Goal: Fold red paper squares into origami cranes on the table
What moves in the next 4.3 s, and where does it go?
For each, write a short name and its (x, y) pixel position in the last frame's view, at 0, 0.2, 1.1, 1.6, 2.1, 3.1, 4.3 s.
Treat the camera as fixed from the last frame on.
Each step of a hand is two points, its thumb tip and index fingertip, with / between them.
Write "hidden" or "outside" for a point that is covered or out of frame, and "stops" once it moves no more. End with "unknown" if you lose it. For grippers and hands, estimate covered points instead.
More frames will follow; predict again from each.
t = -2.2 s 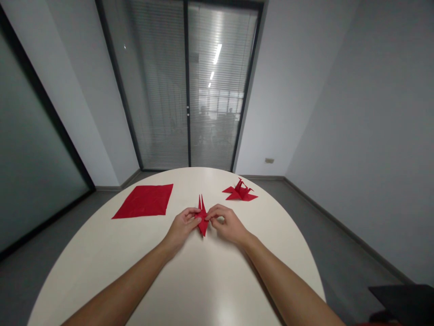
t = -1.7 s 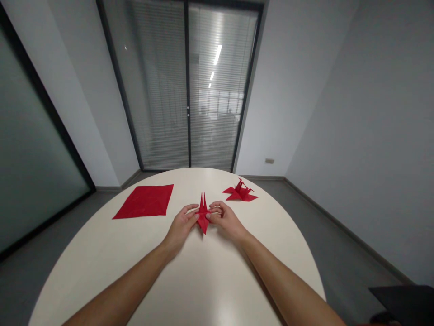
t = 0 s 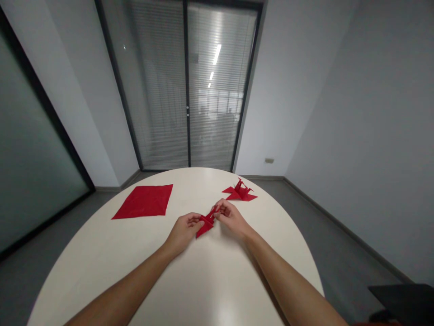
red origami crane: (207, 223) (207, 223) (205, 218) (203, 226) (203, 233) (203, 228) (205, 221)
left hand: (206, 222)/(206, 220) (207, 223)/(205, 220) (205, 218)/(202, 214) (199, 212)/(199, 199) (197, 215)/(201, 205) (199, 212)/(197, 210) (202, 220)/(202, 210)
right hand: (213, 215)/(216, 212) (214, 214)/(220, 214) (206, 221)/(207, 208) (205, 227)/(207, 227) (205, 234)/(206, 234) (205, 229)/(205, 227) (207, 222)/(206, 210)

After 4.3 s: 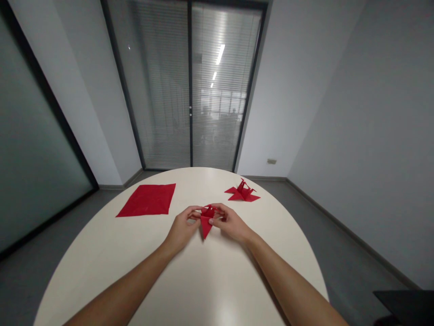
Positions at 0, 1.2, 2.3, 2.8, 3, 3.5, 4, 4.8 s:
red origami crane: (207, 220) (208, 217) (207, 216) (223, 210) (233, 209) (252, 204) (251, 204) (246, 204)
left hand: (204, 219)/(203, 209) (203, 217)/(202, 214) (204, 219)/(203, 215) (199, 224)/(202, 219) (198, 225)/(202, 221) stops
right hand: (209, 221)/(208, 209) (209, 221)/(208, 214) (209, 224)/(208, 215) (228, 216)/(226, 207) (236, 215)/(236, 209) (248, 207)/(256, 203) (247, 208)/(257, 201) (247, 196)/(251, 190)

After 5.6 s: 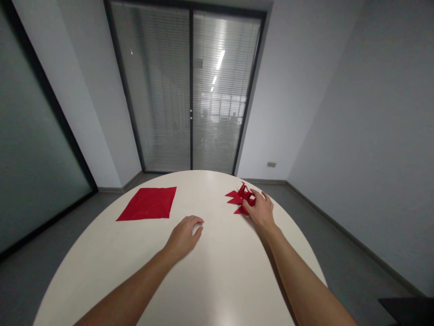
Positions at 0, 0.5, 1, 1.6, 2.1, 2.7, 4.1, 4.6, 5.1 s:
red paper square: (149, 204) (150, 203) (198, 229) (212, 236) (207, 233) (207, 232) (205, 226) (202, 225) (202, 232)
left hand: (200, 227)/(204, 224) (176, 214)/(168, 206) (206, 230)/(208, 234) (204, 230)/(202, 216) (194, 222)/(187, 211) (198, 224)/(196, 212) (205, 257)/(204, 224) (201, 254)/(199, 222) (194, 230)/(195, 218)
right hand: (245, 200)/(250, 190) (242, 200)/(247, 187) (210, 227)/(202, 220) (206, 225)/(207, 211) (203, 235)/(204, 214) (209, 234)/(211, 213) (210, 239)/(209, 216) (212, 247)/(208, 222) (215, 230)/(211, 219)

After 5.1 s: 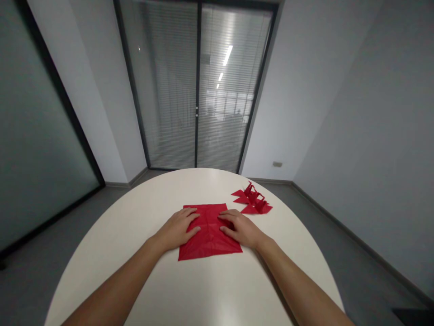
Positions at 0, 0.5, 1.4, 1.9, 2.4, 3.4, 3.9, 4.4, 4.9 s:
red paper square: (207, 230) (209, 231) (211, 231) (218, 219) (214, 226) (215, 227) (209, 224) stops
left hand: (200, 228)/(201, 215) (202, 234)/(203, 217) (198, 223)/(198, 227) (195, 218)/(201, 215) (200, 225)/(206, 218) (209, 228)/(213, 213) (205, 231)/(207, 217) (208, 235)/(212, 221) (201, 224)/(208, 222)
right hand: (221, 229)/(217, 217) (225, 229)/(220, 219) (229, 219)/(227, 222) (234, 222)/(230, 221) (232, 229)/(219, 228) (215, 233)/(215, 214) (220, 238)/(214, 221) (219, 254)/(212, 227) (221, 245)/(217, 220)

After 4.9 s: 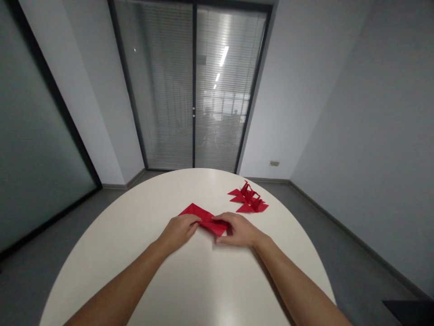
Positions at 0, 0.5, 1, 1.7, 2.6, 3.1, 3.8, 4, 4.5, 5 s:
red paper square: (205, 220) (211, 211) (210, 211) (211, 220) (213, 231) (212, 228) (210, 225) (209, 225) stops
left hand: (197, 224)/(204, 222) (201, 214)/(204, 215) (205, 211)/(205, 213) (203, 215)/(204, 212) (207, 219)/(207, 213) (201, 221)/(203, 213) (204, 232)/(208, 218) (202, 230)/(205, 216) (204, 235)/(209, 224) (200, 230)/(205, 228)
right hand: (216, 244)/(212, 219) (220, 218)/(220, 204) (223, 208)/(224, 205) (221, 212)/(221, 210) (217, 217)/(216, 212) (215, 224)/(215, 209) (209, 239)/(208, 216) (209, 240)/(209, 215) (212, 244)/(208, 218) (215, 236)/(209, 226)

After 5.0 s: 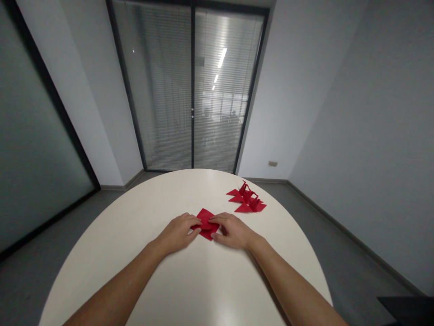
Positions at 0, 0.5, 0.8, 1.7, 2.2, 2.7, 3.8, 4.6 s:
left hand: (199, 229)/(204, 227) (198, 222)/(202, 221) (198, 221)/(202, 214) (194, 226)/(207, 218) (201, 233)/(207, 219) (203, 235)/(210, 225) (193, 222)/(200, 208) (189, 220)/(194, 212)
right hand: (214, 235)/(208, 226) (216, 222)/(216, 225) (218, 219)/(214, 213) (206, 242)/(207, 214) (212, 247)/(206, 219) (213, 240)/(208, 226) (221, 231)/(211, 229) (219, 231)/(213, 231)

